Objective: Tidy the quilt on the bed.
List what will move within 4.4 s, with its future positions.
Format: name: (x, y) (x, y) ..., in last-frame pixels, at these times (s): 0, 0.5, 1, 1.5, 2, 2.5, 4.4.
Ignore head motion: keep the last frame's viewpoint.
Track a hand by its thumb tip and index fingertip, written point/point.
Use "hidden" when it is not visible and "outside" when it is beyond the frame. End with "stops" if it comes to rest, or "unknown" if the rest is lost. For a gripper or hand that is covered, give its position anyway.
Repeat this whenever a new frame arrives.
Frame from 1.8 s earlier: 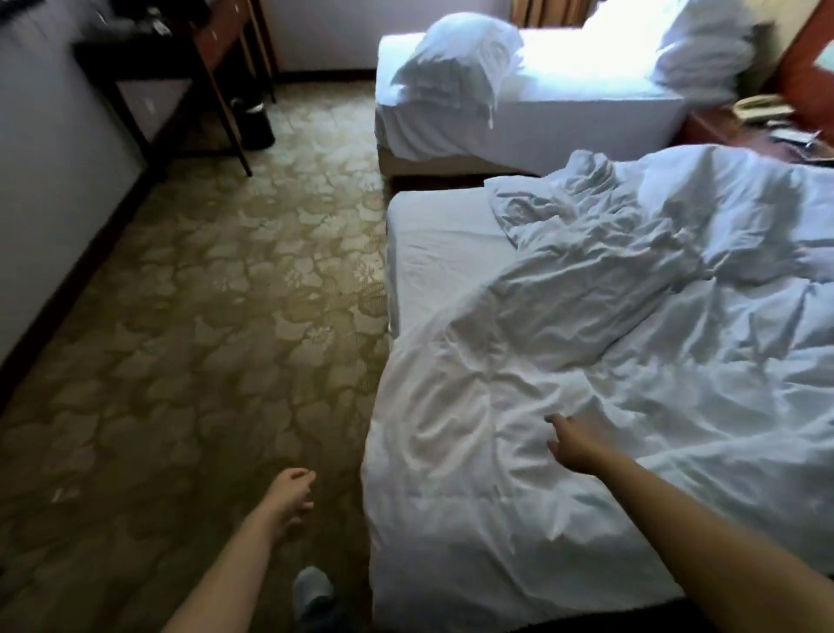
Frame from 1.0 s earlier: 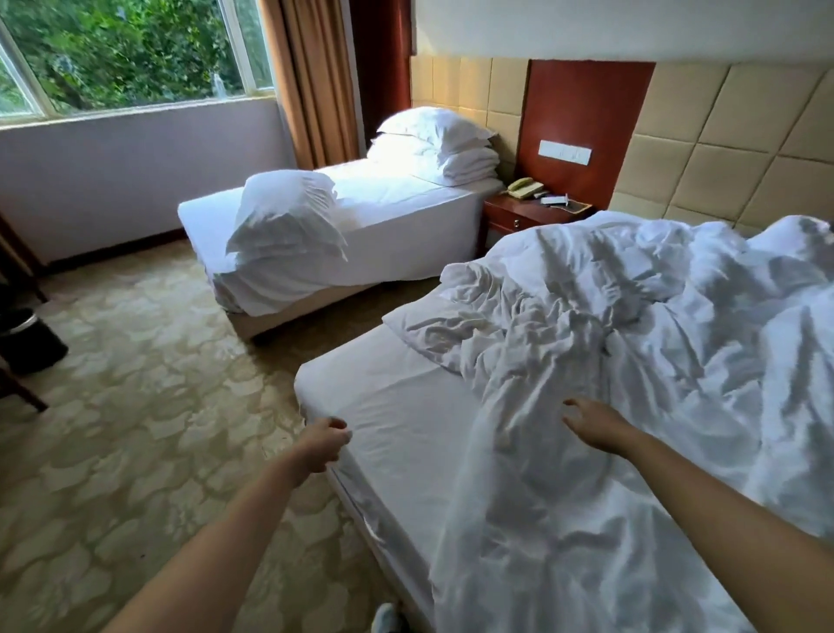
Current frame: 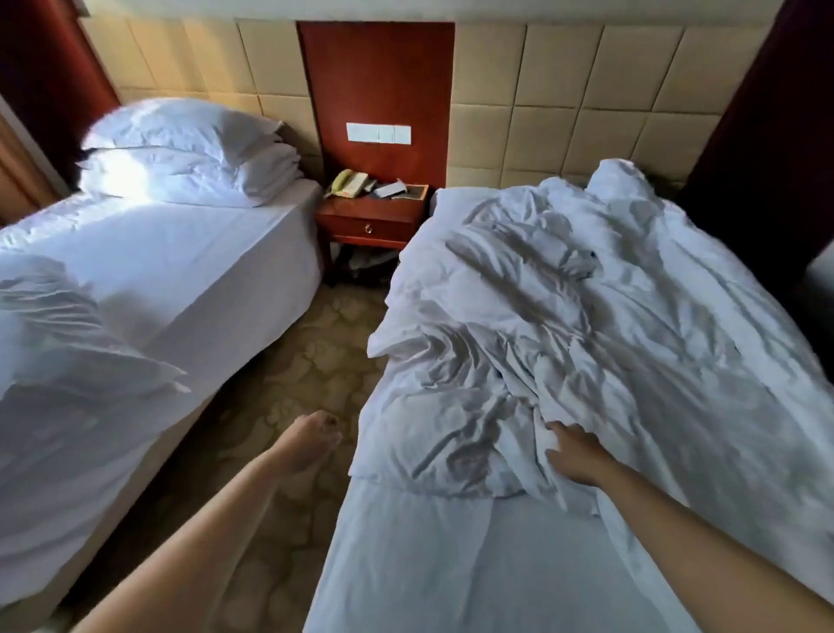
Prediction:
white quilt: (586, 346) (586, 346) (565, 389) (451, 446) (435, 565) (448, 522) (645, 363)
left hand: (338, 433)/(333, 425) (392, 484)/(416, 431) (373, 481)/(379, 480) (28, 623)/(59, 616) outside outside outside
right hand: (546, 448)/(547, 420) (488, 486)/(494, 437) (450, 502)/(454, 506) outside outside outside outside

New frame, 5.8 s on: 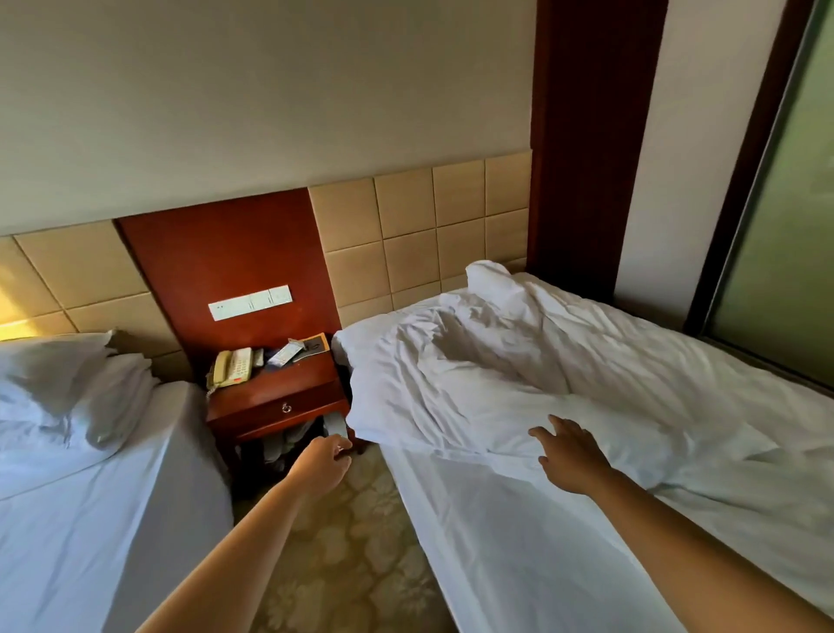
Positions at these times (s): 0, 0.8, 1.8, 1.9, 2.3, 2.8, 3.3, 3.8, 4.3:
white quilt: (599, 405) (599, 405) (599, 405) (457, 365) (442, 330) (368, 272) (393, 289) (428, 246) (744, 519)
left hand: (348, 456)/(349, 442) (353, 351)/(354, 346) (370, 424)/(386, 394) (373, 424)/(388, 392) (346, 366)/(359, 364) (333, 261)/(343, 260) (346, 271)/(350, 270) (416, 190)/(417, 189) (449, 264)/(461, 261)
right hand: (541, 451)/(529, 424) (473, 343)/(467, 327) (394, 443)/(405, 429) (398, 425)/(405, 416) (360, 372)/(372, 380) (340, 280)/(352, 285) (391, 297)/(395, 306) (482, 206)/(492, 210) (497, 274)/(512, 259)

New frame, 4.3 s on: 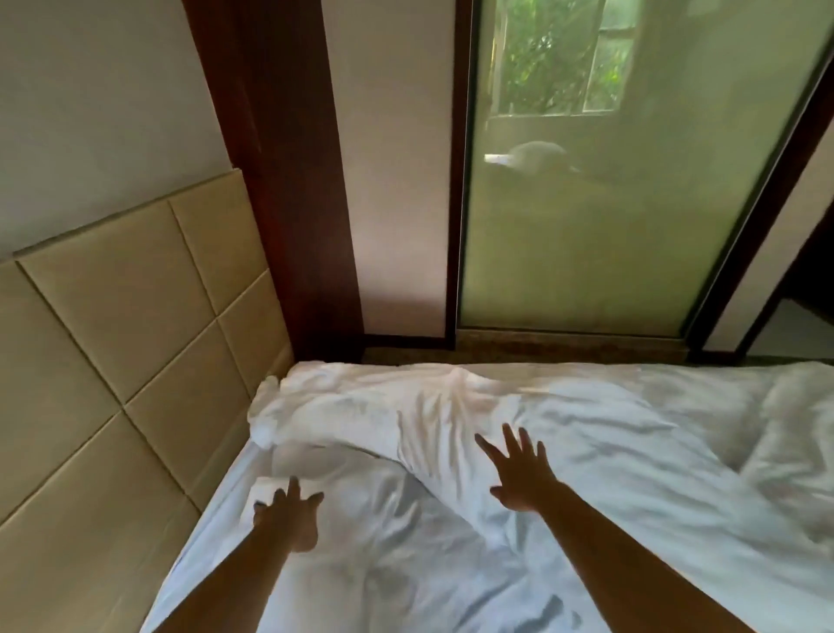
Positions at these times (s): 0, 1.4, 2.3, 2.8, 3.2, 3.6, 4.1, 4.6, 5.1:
left hand: (311, 519)/(320, 480) outside outside outside outside outside outside outside (721, 218)/(712, 224)
right hand: (491, 483)/(484, 428) outside outside outside outside outside outside outside (701, 187)/(691, 192)

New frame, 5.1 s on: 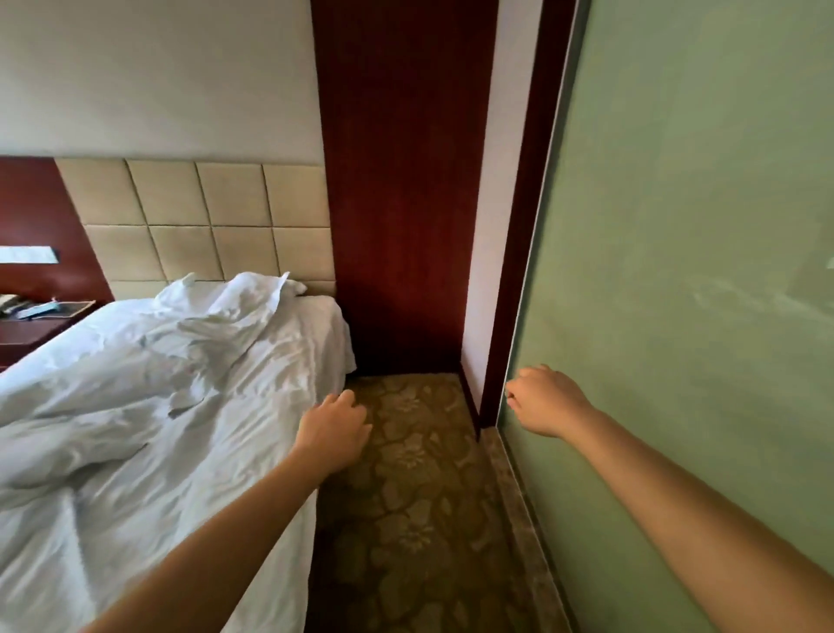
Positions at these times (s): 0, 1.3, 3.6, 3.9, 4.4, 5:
white quilt: (143, 431) (143, 431) (192, 438) (219, 428) (112, 493) (112, 493)
left hand: (371, 418)/(363, 413) (109, 438)/(113, 446) unknown
right hand: (507, 389)/(508, 391) (214, 329)/(194, 335) (281, 333)/(283, 336) (322, 381)/(325, 386) (332, 310)/(329, 316) (360, 258)/(354, 257)

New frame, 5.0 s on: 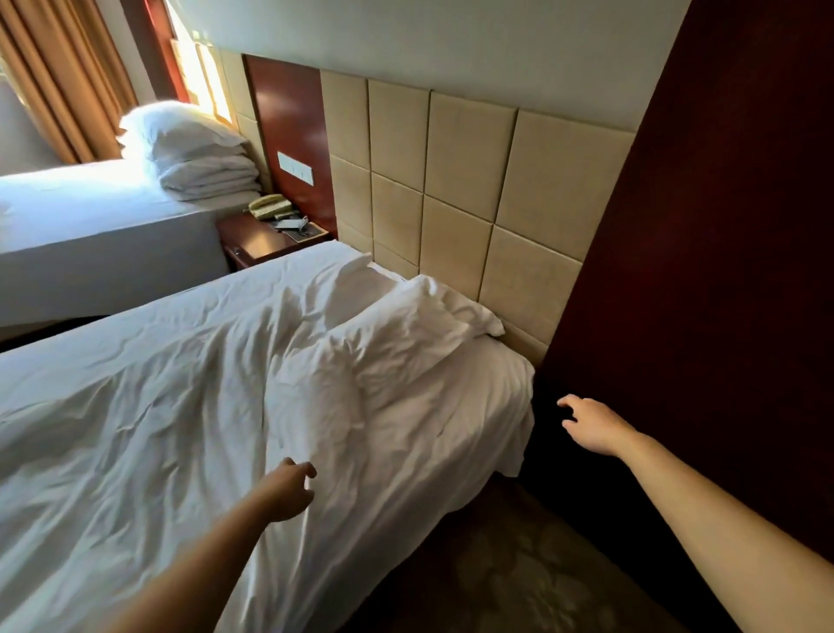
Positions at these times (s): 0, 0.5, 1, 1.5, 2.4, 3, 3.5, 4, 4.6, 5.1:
white quilt: (222, 431) (222, 431) (222, 431) (338, 363) (350, 369) (360, 341) (337, 352) (317, 262) (314, 338) (356, 312)
left hand: (311, 487)/(312, 470) (362, 382)/(355, 370) (421, 388)/(402, 355) (411, 390)/(416, 394) (514, 391)/(503, 393) (344, 306)/(338, 311) (305, 336)/(279, 336) (277, 234)/(247, 217) (413, 353)/(388, 342) (396, 360)/(393, 354)
right hand: (564, 417)/(559, 396) (520, 356)/(521, 354) (465, 337)/(479, 311) (504, 385)/(502, 388) (520, 351)/(518, 352) (426, 271)/(432, 277) (376, 318)/(393, 312) (366, 217)/(382, 203) (445, 321)/(467, 345) (475, 283)/(473, 291)

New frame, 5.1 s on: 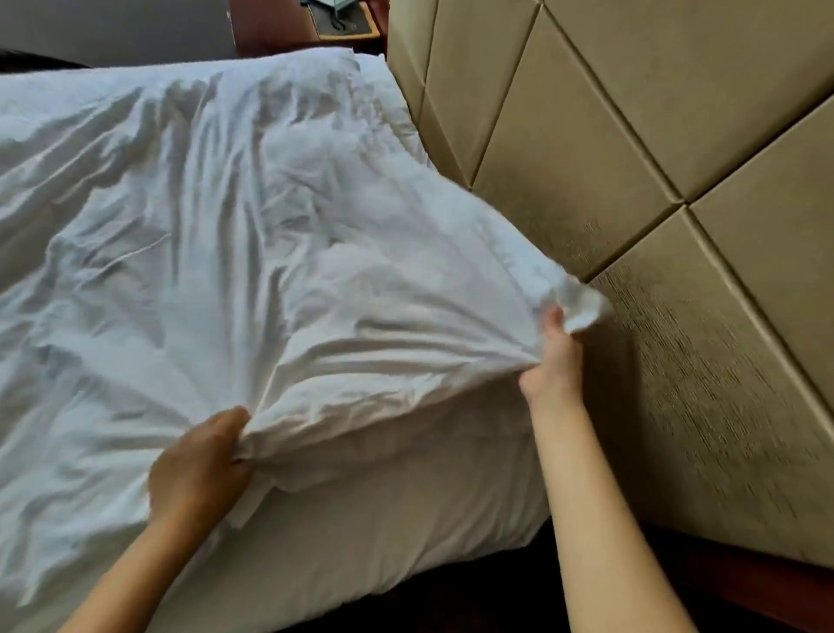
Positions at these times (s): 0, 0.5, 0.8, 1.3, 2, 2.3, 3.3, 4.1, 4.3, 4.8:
white quilt: (222, 287) (184, 326) (108, 353) (108, 353) (108, 353) (108, 353) outside outside stops
left hand: (238, 453)/(244, 432) (239, 589)/(273, 503) outside/(93, 608) unknown
right hand: (538, 309)/(528, 315) (490, 394)/(491, 415) (363, 378)/(377, 360) outside outside unknown

